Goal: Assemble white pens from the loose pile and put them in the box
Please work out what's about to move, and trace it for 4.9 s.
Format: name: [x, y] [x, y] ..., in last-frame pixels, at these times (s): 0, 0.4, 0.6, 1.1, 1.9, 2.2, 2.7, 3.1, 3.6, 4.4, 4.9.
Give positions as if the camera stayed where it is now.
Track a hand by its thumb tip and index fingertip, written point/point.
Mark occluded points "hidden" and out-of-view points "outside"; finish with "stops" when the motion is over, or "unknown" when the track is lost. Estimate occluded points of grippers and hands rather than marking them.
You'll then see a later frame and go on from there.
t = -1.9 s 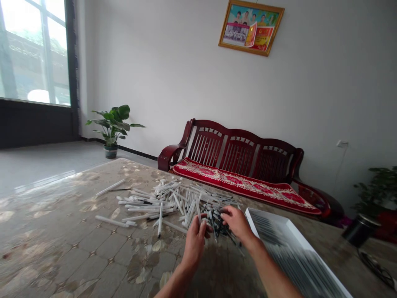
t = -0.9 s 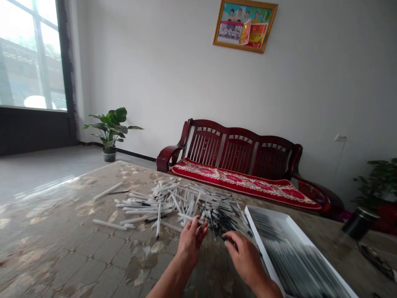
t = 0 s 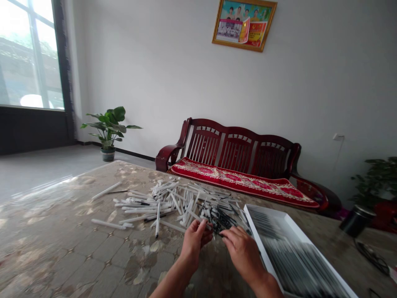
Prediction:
white pen barrel: [198, 219] [191, 217] [192, 219] [195, 221] [200, 223] [201, 225] [203, 226] [204, 226] [205, 227] stops
left hand: [208, 218]/[207, 224] [198, 215]/[197, 215] [200, 217]/[198, 218] [204, 220]/[201, 220] [208, 224]/[206, 223] [210, 227]/[208, 224] [212, 227]/[209, 225] [215, 227]/[210, 226] [216, 228]/[212, 228] [217, 228]/[213, 230] [218, 229]/[213, 232]
right hand: [225, 237]/[218, 235] [235, 224]/[231, 224] [237, 233]/[232, 230] [226, 232]/[221, 230] [222, 230]/[219, 226] [220, 230]/[221, 229] [221, 231]/[222, 230] [223, 232]/[219, 230] [222, 231]/[219, 228] [223, 230]/[222, 240] [222, 230]/[221, 241]

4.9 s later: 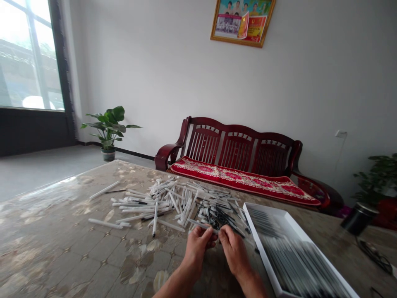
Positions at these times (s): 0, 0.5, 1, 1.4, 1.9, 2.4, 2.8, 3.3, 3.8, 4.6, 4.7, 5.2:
white pen barrel: [204, 227] [212, 225] [210, 236] [184, 215] [187, 215] [191, 217] [197, 219] [198, 219] [203, 221] [222, 232] [227, 233] [290, 233]
left hand: [215, 228]/[211, 231] [219, 230]/[217, 231] [209, 221]/[210, 228] [181, 208]/[181, 212] [187, 209]/[185, 214] [191, 211]/[188, 215] [196, 214]/[192, 216] [198, 215]/[194, 217] [201, 218]/[199, 218] [221, 235]/[217, 227] [228, 241]/[222, 233] [220, 273]/[217, 267]
right hand: [219, 229]/[219, 240] [227, 224]/[226, 243] [223, 228]/[223, 235] [210, 231]/[199, 224] [211, 226]/[204, 227] [213, 222]/[211, 221] [212, 222]/[213, 218] [212, 222]/[212, 218] [215, 227]/[216, 223] [241, 235]/[236, 232] [249, 235]/[242, 233] [284, 223]/[288, 228]

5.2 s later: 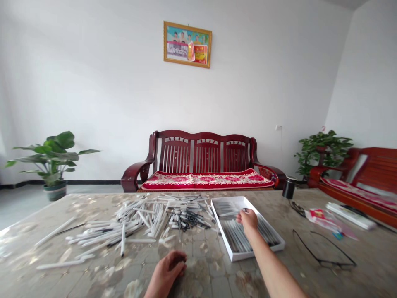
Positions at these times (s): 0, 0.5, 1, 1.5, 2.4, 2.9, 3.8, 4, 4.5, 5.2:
white pen barrel: [242, 212] [234, 216] hidden hidden hidden hidden hidden hidden hidden hidden
white pen barrel: hidden hidden hidden hidden [144, 221] [158, 231] [158, 237] [159, 232] [161, 236] [166, 238]
thin black ink refill: hidden hidden hidden [186, 226] [189, 222] [195, 225] [190, 231] [191, 229] [189, 232] [188, 238]
left hand: [186, 262]/[185, 260] [182, 262]/[184, 258] [121, 249]/[123, 250] [117, 244]/[122, 238] [146, 231]/[151, 230] [158, 246]/[165, 243] [157, 262]/[163, 247] [162, 236]/[162, 235] [163, 235]/[163, 235] [168, 234]/[166, 238]
right hand: [237, 206]/[241, 209] [236, 211]/[236, 214] [205, 221]/[203, 220] [186, 230]/[185, 230] [188, 230]/[186, 232] [189, 227]/[191, 228] [191, 226]/[188, 230] [191, 225]/[191, 229] [189, 228]/[186, 233] [180, 237]/[179, 238]

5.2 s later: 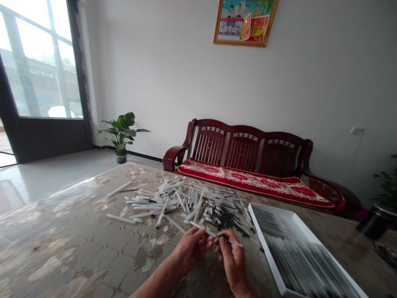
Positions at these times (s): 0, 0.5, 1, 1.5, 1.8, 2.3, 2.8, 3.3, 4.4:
white pen barrel: [203, 229] [195, 219] [196, 223] [197, 223] [199, 224] [200, 224] [201, 225] [201, 225] [205, 229]
left hand: [205, 227]/[203, 230] [196, 220]/[195, 219] [201, 222]/[198, 223] [203, 223]/[199, 223] [205, 223]/[200, 224] [206, 224]/[202, 224] [207, 224]/[202, 225] [208, 225]/[203, 226] [209, 227]/[205, 227]
right hand: [220, 236]/[217, 236] [236, 230]/[232, 226] [224, 233]/[218, 232] [219, 225]/[217, 224] [219, 226]/[218, 224] [218, 227]/[218, 226] [221, 226]/[216, 234] [218, 228]/[216, 235] [218, 228]/[216, 242]

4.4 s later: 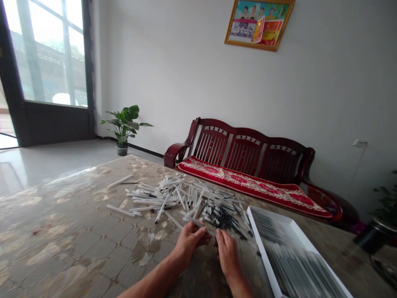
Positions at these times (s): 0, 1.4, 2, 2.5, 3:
white pen barrel: [203, 228] [225, 216] [218, 222] [214, 225] [208, 226]
left hand: [208, 227]/[204, 226] [206, 235]/[205, 225] [200, 219]/[198, 220] stops
right hand: [217, 229]/[214, 242] [228, 226]/[224, 227] [229, 229]/[225, 226] [226, 232]/[223, 229] [221, 234]/[216, 229]

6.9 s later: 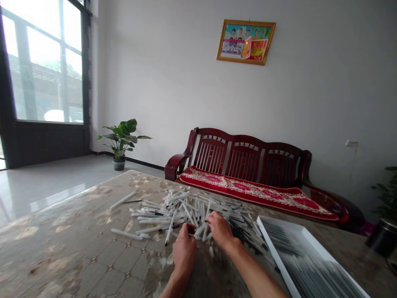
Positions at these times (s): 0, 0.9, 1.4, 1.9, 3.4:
white pen barrel: [202, 228] [206, 231] [206, 238] [201, 232] [207, 236]
thin black ink refill: hidden hidden hidden [256, 241] [225, 251]
left hand: [188, 237]/[194, 229] [203, 226]/[207, 234] [208, 230]/[208, 235] [209, 231]/[206, 231] [217, 235]/[212, 238]
right hand: [211, 224]/[203, 222] [217, 230]/[208, 229] [254, 244]/[246, 235] [261, 249]/[254, 245] [232, 255]/[224, 252]

